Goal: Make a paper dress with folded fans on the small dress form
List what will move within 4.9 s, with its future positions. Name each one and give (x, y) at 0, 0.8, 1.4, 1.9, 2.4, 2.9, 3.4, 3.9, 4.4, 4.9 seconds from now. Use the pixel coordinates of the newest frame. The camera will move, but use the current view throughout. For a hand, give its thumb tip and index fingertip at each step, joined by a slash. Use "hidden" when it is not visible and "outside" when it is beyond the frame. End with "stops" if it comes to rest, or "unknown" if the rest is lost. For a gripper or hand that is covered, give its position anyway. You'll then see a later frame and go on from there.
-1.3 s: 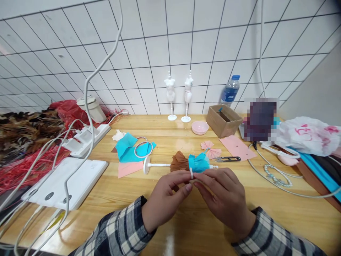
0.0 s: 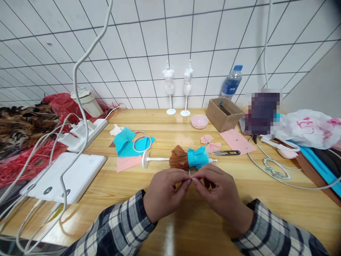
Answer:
small white strip of tape: (190, 174) (188, 175) (188, 174) (195, 176) (231, 112) hidden hidden hidden hidden hidden
left hand: (189, 181)/(193, 183) (187, 182)/(192, 185) (187, 180)/(193, 182) (187, 185)/(194, 189) (189, 192)/(198, 196) (192, 194)/(201, 196) (189, 190)/(202, 188) (189, 190)/(199, 190) (189, 177)/(193, 161) (194, 165)/(193, 156)
right hand: (195, 179)/(192, 180) (194, 179)/(191, 182) (195, 180)/(189, 179) (200, 175)/(201, 178) (235, 115)/(233, 115) (238, 111)/(234, 108) (216, 153)/(208, 150) (195, 187)/(193, 185) (204, 164)/(204, 169) (194, 145)/(190, 146)

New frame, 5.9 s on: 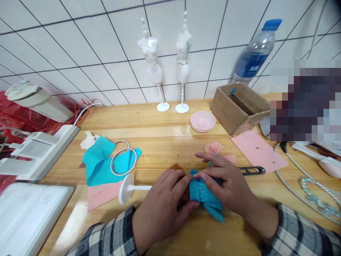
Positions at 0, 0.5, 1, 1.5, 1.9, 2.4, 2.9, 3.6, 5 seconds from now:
left hand: (196, 202)/(196, 179) (196, 202)/(196, 180) (197, 202)/(194, 180) (196, 202)/(193, 177) (195, 202)/(197, 182) (196, 201)/(197, 179) (195, 203)/(195, 182) (196, 202)/(195, 172) (151, 195)/(156, 182)
right hand: (202, 174)/(194, 175) (196, 172)/(195, 170) (204, 183)/(194, 184) (207, 178)/(197, 182) (206, 166)/(196, 166) (196, 169)/(195, 171) (197, 176)/(197, 182) (198, 180)/(202, 184) (201, 203)/(193, 183)

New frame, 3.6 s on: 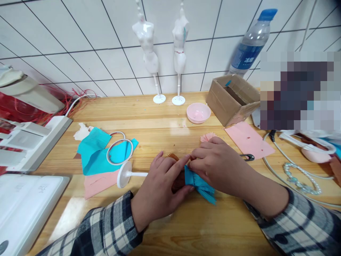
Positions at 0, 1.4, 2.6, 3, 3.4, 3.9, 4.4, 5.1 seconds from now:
small dress form with blue and brown paper dress: (182, 176) (180, 181) (173, 119) (129, 160) (138, 186) (137, 178) (122, 194) (141, 239)
left hand: (190, 186)/(190, 159) (147, 180)/(152, 170) (170, 161)/(168, 147) (65, 207)/(112, 140) unknown
right hand: (192, 167)/(196, 171) (194, 186)/(188, 169) (176, 166)/(172, 169) (171, 185)/(176, 191) (177, 181)/(173, 176) (176, 181)/(181, 184) (173, 188)/(178, 187) outside/(158, 225)

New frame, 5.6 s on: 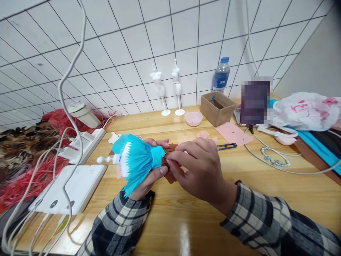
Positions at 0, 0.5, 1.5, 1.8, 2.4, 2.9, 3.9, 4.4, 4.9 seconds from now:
small dress form with blue and brown paper dress: (163, 156) (162, 156) (149, 153) (157, 155) (162, 157) (158, 157) (141, 158) (172, 151) (171, 151)
left hand: (169, 170)/(156, 145) (165, 172)/(155, 147) (148, 158)/(140, 142) (156, 167)/(148, 143) (167, 172)/(155, 148) (160, 160)/(150, 147) (141, 154)/(147, 144) (146, 146)/(142, 144) unknown
right hand: (170, 161)/(171, 162) (167, 167)/(166, 164) (175, 181)/(166, 171) (172, 175)/(166, 165) (168, 168)/(166, 166) (166, 176)/(162, 169) (171, 178)/(172, 179) (180, 181)/(188, 189) (178, 187)/(184, 194)

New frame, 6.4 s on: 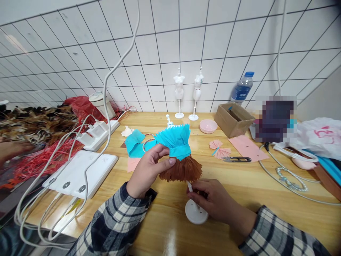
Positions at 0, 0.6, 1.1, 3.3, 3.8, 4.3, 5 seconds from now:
small dress form with blue and brown paper dress: (181, 159) (178, 159) (186, 167) (187, 156) (182, 150) (191, 168) (204, 194)
left hand: (177, 160)/(172, 155) (171, 158)/(169, 153) (184, 163)/(178, 153) (187, 160)/(180, 149) (176, 154)/(172, 158) unknown
right hand: (188, 194)/(194, 201) (187, 193)/(191, 198) (213, 178)/(209, 170) (200, 177)/(191, 171) (203, 172)/(199, 174) (217, 169)/(217, 157) (204, 180)/(206, 169)

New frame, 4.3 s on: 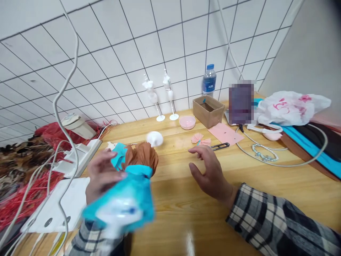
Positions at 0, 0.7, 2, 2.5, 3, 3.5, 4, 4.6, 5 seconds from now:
small dress form with blue and brown paper dress: (167, 170) (185, 192) (152, 158) (155, 157) (156, 157) (167, 150) (169, 158) (168, 154) (169, 153)
right hand: (194, 164)/(190, 153) (181, 179)/(183, 167) (195, 151)/(191, 142) (186, 178)/(179, 175) (186, 178)/(181, 180) (191, 168)/(187, 169) (190, 172)/(195, 176) (168, 164)/(172, 157) (174, 149)/(179, 153)

